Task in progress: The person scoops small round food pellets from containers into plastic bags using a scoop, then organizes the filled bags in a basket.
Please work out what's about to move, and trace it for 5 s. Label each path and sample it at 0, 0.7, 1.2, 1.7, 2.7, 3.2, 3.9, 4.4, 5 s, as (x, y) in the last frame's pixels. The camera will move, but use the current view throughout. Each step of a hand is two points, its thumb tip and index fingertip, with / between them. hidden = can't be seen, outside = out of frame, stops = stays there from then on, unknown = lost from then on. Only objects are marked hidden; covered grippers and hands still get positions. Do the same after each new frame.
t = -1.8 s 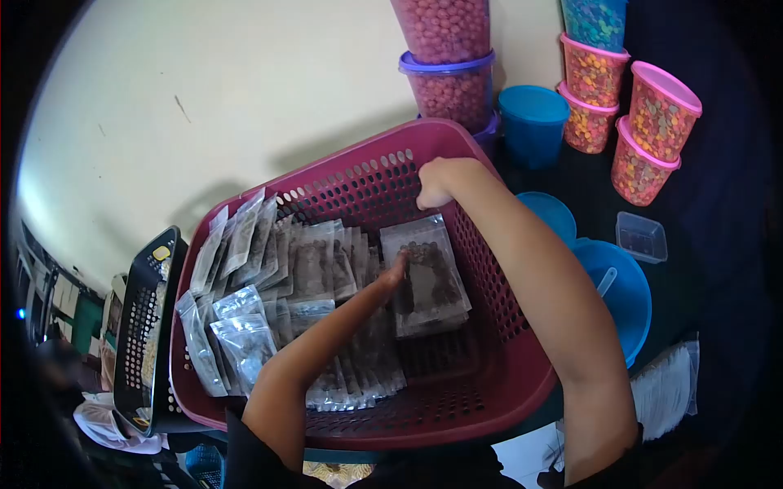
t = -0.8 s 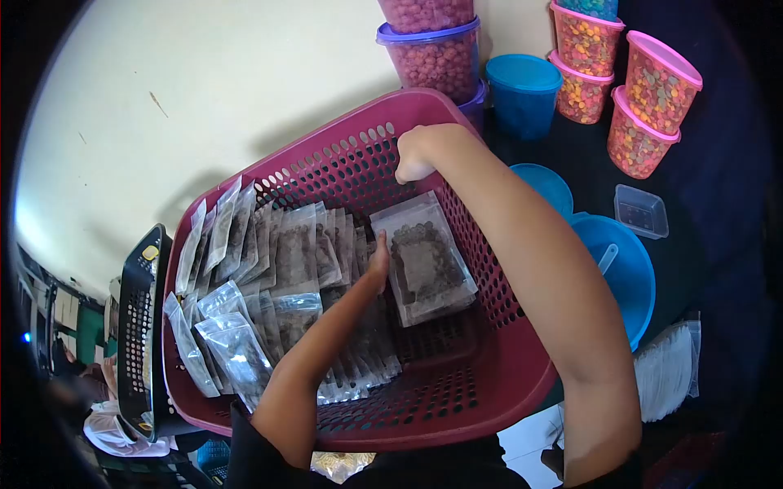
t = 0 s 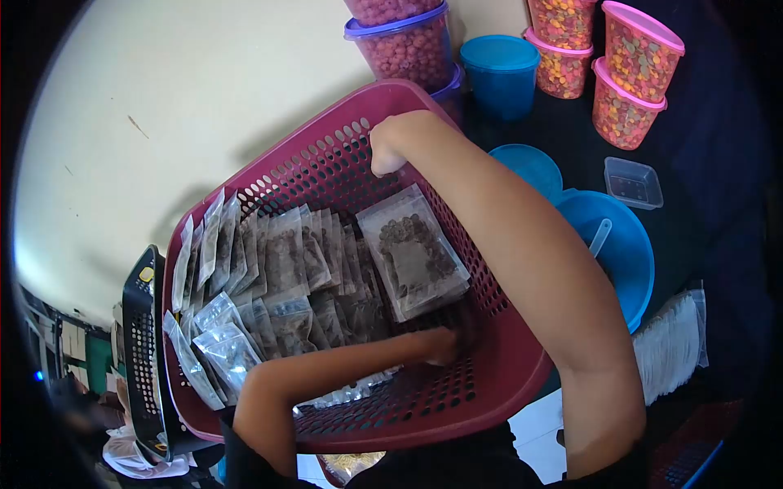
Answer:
clear zip pouch: hidden hidden hidden hidden hidden hidden hidden (649, 370) (698, 367)
left hand: (458, 352)/(456, 345) (452, 333)/(443, 305) (429, 351)/(403, 347) (390, 377)/(385, 364) (336, 457)/(308, 447) outside (634, 384)/(628, 381) (647, 371)/(642, 373) (699, 405)/(694, 404)

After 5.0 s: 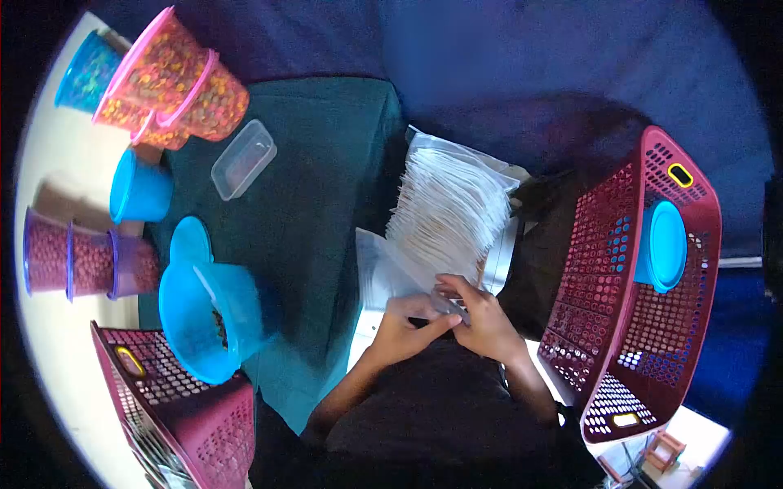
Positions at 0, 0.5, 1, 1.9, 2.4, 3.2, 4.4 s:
clear zip pouch: (401, 276) (373, 349) (279, 444) outside (215, 457) (219, 438) (265, 421)
translucent plastic scoop: (208, 291) (208, 291) (208, 291) (208, 291) (208, 291) (220, 314) (197, 391)
left hand: (452, 318)/(437, 325) (284, 380)/(314, 325) (256, 488)/(229, 402) unknown
right hand: (450, 316)/(446, 280) (418, 346)/(401, 340) (299, 421)/(296, 423) (233, 485)/(218, 485) (228, 459)/(220, 459) (205, 304)/(202, 301) (195, 403)/(184, 391)

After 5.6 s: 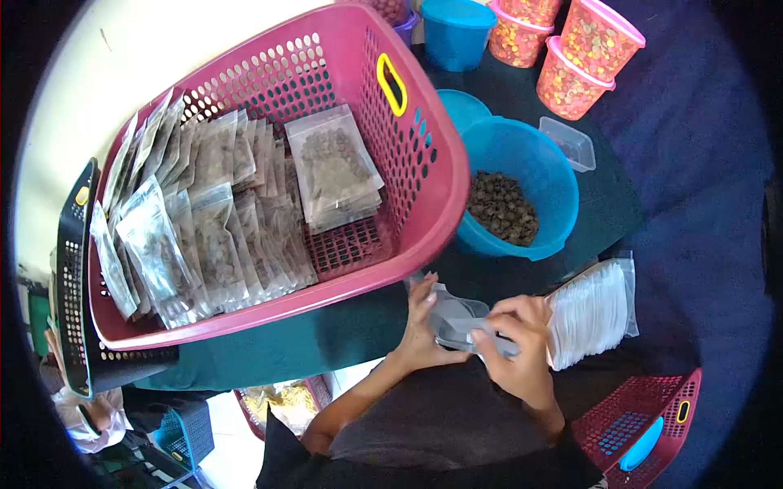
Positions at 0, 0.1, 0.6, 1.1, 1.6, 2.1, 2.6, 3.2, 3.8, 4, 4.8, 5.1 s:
clear zip pouch: (450, 318) (457, 310) (480, 285) (490, 286) (503, 278) (502, 281) (499, 285) (495, 276) (503, 281) (500, 275) (523, 257) (536, 236)
translucent plastic scoop: (467, 329) (486, 313) (531, 153) (483, 167) (470, 176) (473, 177) (483, 184) (481, 187) (487, 221) (482, 206) (465, 151) (470, 157)
open blue bucket of brown pellets: (514, 189) (514, 189) (514, 189) (514, 189) (514, 189) (514, 189) (516, 195) (514, 197) (530, 214) (527, 208) (499, 162) (499, 162)
left hand: (471, 347)/(435, 296) (475, 339)/(438, 287) (502, 310)/(452, 266) (512, 305)/(470, 268) (522, 303)/(486, 255) (517, 306)/(482, 256) (513, 306)/(474, 254) (508, 297)/(481, 241) (515, 301)/(499, 245) (514, 302)/(488, 244) (534, 288)/(497, 223) (551, 277)/(508, 200)
right hand: (482, 335)/(488, 331) (531, 322)/(535, 315) (543, 168)/(551, 166) (503, 170)/(489, 161) (487, 176)/(477, 170) (486, 173)/(474, 166) (499, 184)/(486, 173) (490, 179)/(478, 167) (510, 213)/(481, 211) (504, 199)/(480, 193) (480, 140)/(465, 137) (487, 148)/(467, 146)

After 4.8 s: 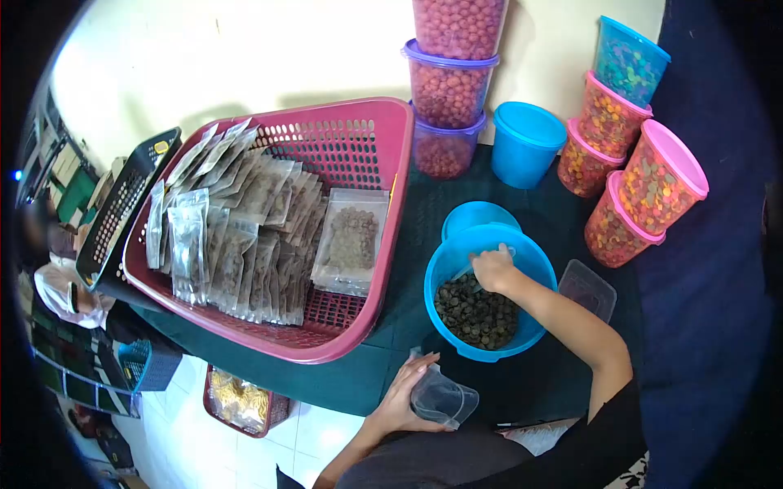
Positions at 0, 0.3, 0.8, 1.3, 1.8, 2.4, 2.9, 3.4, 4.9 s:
clear zip pouch: (442, 396) (455, 386) (460, 384) (460, 386) (455, 393) (413, 381) (426, 355) (437, 342) (440, 330)
translucent plastic scoop: (466, 276) (469, 283) (471, 302) (473, 305) (482, 311) (483, 321) (503, 277) (460, 310) (494, 325)
left hand: (447, 424)/(423, 360) (460, 424)/(434, 348) (466, 420)/(436, 342) (466, 420)/(435, 346) (455, 416)/(441, 352) (420, 421)/(399, 318) (443, 391)/(420, 294) (462, 368)/(430, 279) (454, 359)/(430, 284)
right hand: (484, 271)/(475, 262) (488, 280)/(474, 271) (490, 297)/(477, 293) (492, 299)/(483, 296) (499, 309)/(494, 308) (499, 325)/(496, 324) (531, 280)/(527, 282) (489, 304)/(492, 287) (507, 320)/(504, 320)

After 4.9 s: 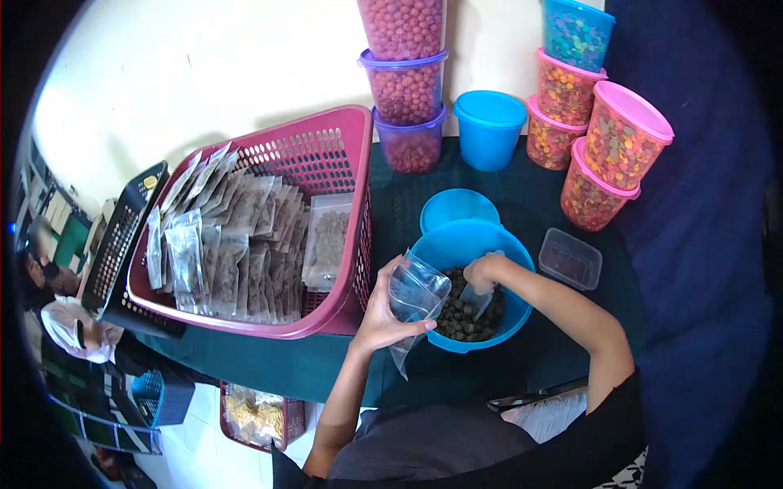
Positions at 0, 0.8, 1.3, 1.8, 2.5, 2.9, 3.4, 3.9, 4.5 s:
clear zip pouch: (416, 300) (403, 338) (398, 337) (404, 323) (404, 329) (390, 332) (408, 342) (406, 343) (407, 335)
translucent plastic scoop: (477, 297) (466, 293) (453, 298) (466, 260) (421, 302) (478, 250) (469, 279) (454, 288) (468, 267)
left hand: (434, 325)/(401, 259) (413, 370)/(401, 295) (404, 369)/(397, 292) (418, 354)/(399, 274) (430, 348)/(405, 270) (402, 365)/(388, 285) (415, 376)/(408, 294) (413, 377)/(405, 297) (418, 364)/(402, 288)
right hand: (488, 291)/(487, 291) (469, 286)/(466, 284) (466, 302)/(462, 301) (482, 264)/(482, 265) (435, 306)/(434, 298) (499, 261)/(498, 250) (482, 283)/(476, 278) (467, 298)/(467, 299) (490, 270)/(490, 274)

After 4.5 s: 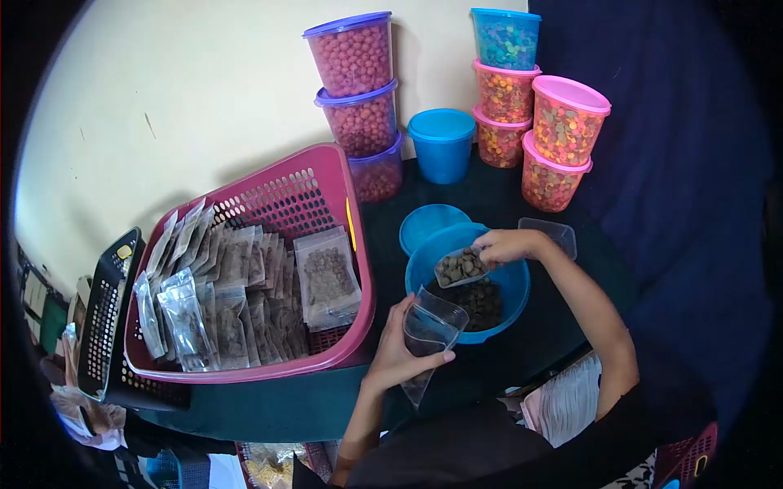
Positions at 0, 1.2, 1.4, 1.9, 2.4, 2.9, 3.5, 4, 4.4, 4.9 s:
clear zip pouch: (431, 335) (434, 328) (434, 328) (435, 326) (434, 319) (437, 319) (421, 328) (435, 358) (410, 414) (354, 445)
translucent plastic scoop: (462, 267) (462, 277) (460, 279) (487, 240) (477, 280) stops
left hand: (450, 357)/(414, 296) (466, 335)/(418, 278) (466, 334)/(418, 278) (462, 335)/(414, 281) (464, 337)/(408, 280) (473, 345)/(407, 282) (392, 384)/(399, 368) (413, 396)/(404, 383) (367, 440)/(361, 418) (303, 458)/(313, 438)
right hand: (484, 262)/(484, 266) (488, 258)/(491, 261) (480, 264)/(482, 262) (505, 243)/(503, 236) (483, 292)/(481, 272) (478, 295)/(475, 298) (483, 309)/(479, 312) (501, 313)/(495, 307) (478, 375)/(463, 358) (401, 417)/(395, 414)

